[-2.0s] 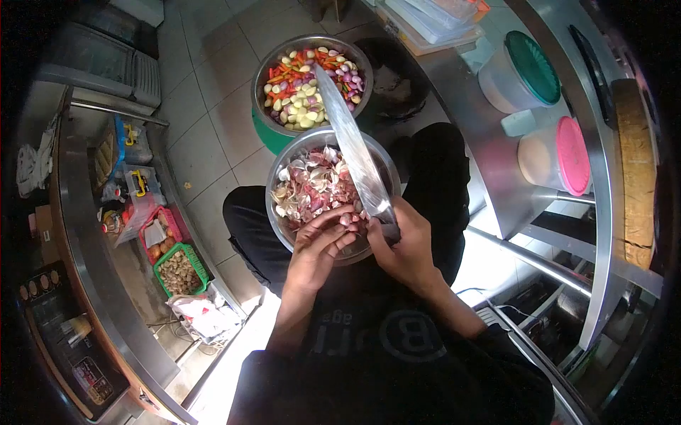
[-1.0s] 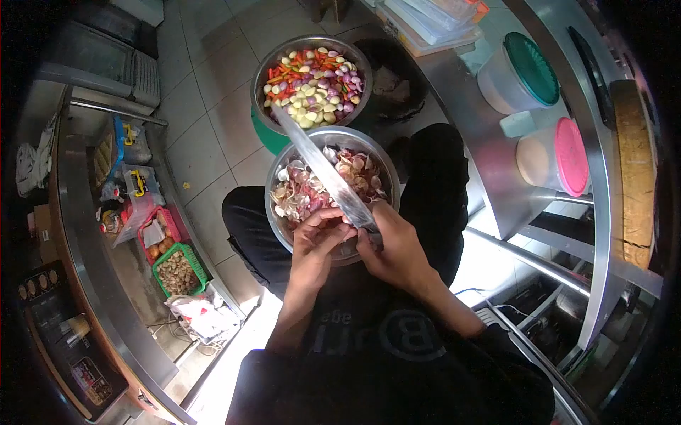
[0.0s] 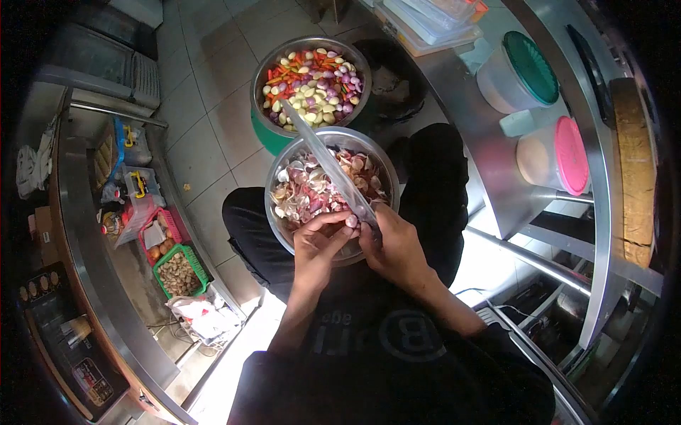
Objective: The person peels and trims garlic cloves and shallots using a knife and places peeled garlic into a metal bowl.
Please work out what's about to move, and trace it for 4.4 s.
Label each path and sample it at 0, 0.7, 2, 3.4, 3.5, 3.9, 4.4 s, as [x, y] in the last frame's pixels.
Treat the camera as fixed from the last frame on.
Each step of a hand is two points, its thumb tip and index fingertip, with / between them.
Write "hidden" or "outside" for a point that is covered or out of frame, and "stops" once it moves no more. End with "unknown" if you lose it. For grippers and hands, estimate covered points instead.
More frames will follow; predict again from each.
large steel kitchen knife: [333, 170] [343, 163] [333, 173] [337, 169] [336, 170] [340, 165] [348, 163]

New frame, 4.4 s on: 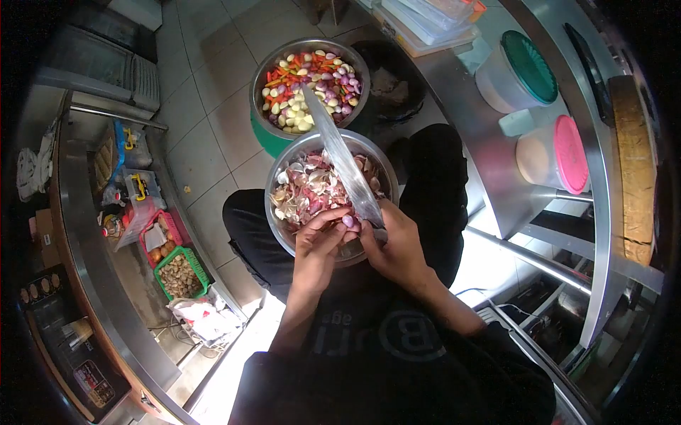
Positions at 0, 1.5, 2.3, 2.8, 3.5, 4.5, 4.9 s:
large steel kitchen knife: [347, 165] [329, 177] [346, 160] [330, 178] [348, 163] [361, 158] [369, 156]
left hand: [343, 227]/[347, 210] [346, 231]/[343, 219] [339, 226]/[340, 211] [344, 229]/[339, 215] [329, 228]/[335, 213] [294, 129]/[285, 115] [339, 227]/[342, 210]

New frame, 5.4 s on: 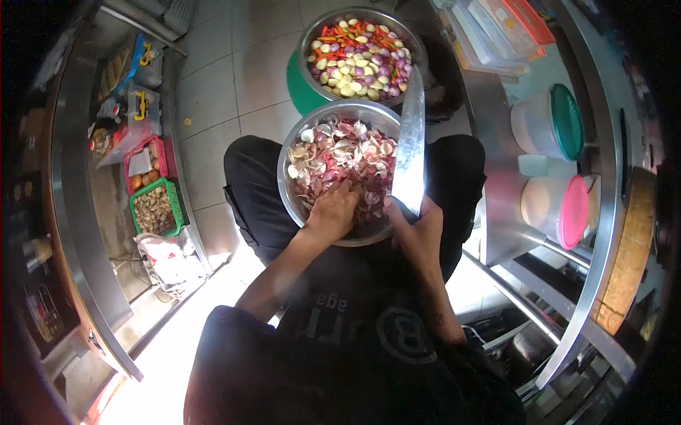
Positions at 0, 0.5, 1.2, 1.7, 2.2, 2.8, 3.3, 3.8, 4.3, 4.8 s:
large steel kitchen knife: [410, 146] [412, 145] [386, 149] [389, 146] [378, 151] [372, 154] [401, 143] [415, 142] [381, 151] [375, 148]
small reddish purple shallot: hidden hidden [365, 197] [372, 201] [365, 199] [377, 207] [379, 200] [365, 194] [367, 199] [369, 207]
left hand: [345, 214]/[358, 189] [354, 211]/[367, 196] [364, 209]/[367, 187] [367, 207]/[371, 195] [364, 205]/[368, 197] [374, 212]/[372, 206] [366, 202]/[369, 190] [362, 202]/[364, 186] [366, 208]/[360, 193] [369, 213]/[363, 202]
right hand: [389, 202]/[393, 204] [390, 205]/[393, 205] [374, 213]/[382, 205] [382, 209]/[393, 202] [384, 215]/[391, 200] [379, 220]/[388, 200] [390, 211]/[398, 196] [389, 211]/[399, 198] [380, 218]/[389, 203] [378, 216]/[392, 207]

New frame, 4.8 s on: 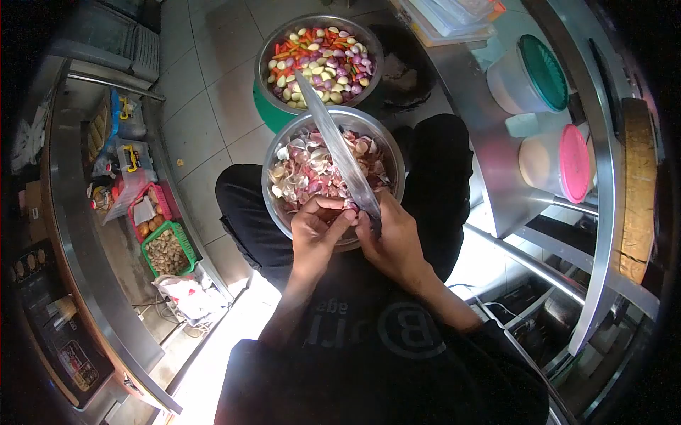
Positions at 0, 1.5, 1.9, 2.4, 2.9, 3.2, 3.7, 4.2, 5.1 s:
large steel kitchen knife: [340, 152] [358, 147] [352, 148] [361, 143] [358, 146] [374, 140] [376, 139] stops
left hand: [351, 215]/[343, 206] [351, 220]/[349, 204] [352, 221]/[352, 206] [351, 218]/[352, 203] [350, 213]/[349, 203] [354, 217]/[351, 197] [339, 209]/[350, 198] [328, 205]/[336, 192] [350, 220]/[351, 209]

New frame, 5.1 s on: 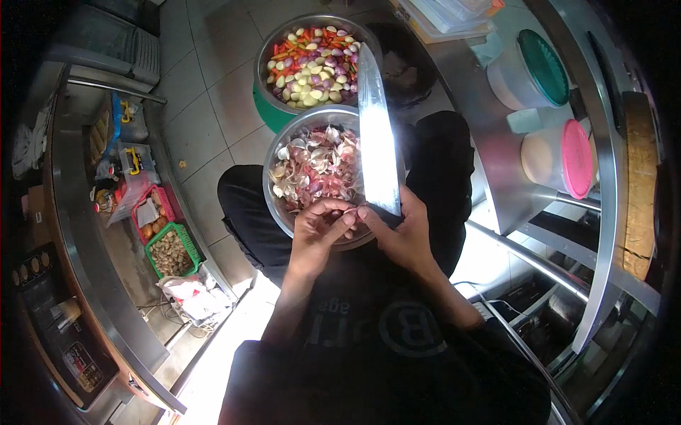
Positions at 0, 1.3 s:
large steel kitchen knife: [378, 136] [333, 161]
left hand: [350, 219]/[351, 208] [344, 215]/[330, 193]
right hand: [363, 212]/[374, 194] [359, 225]/[364, 195]

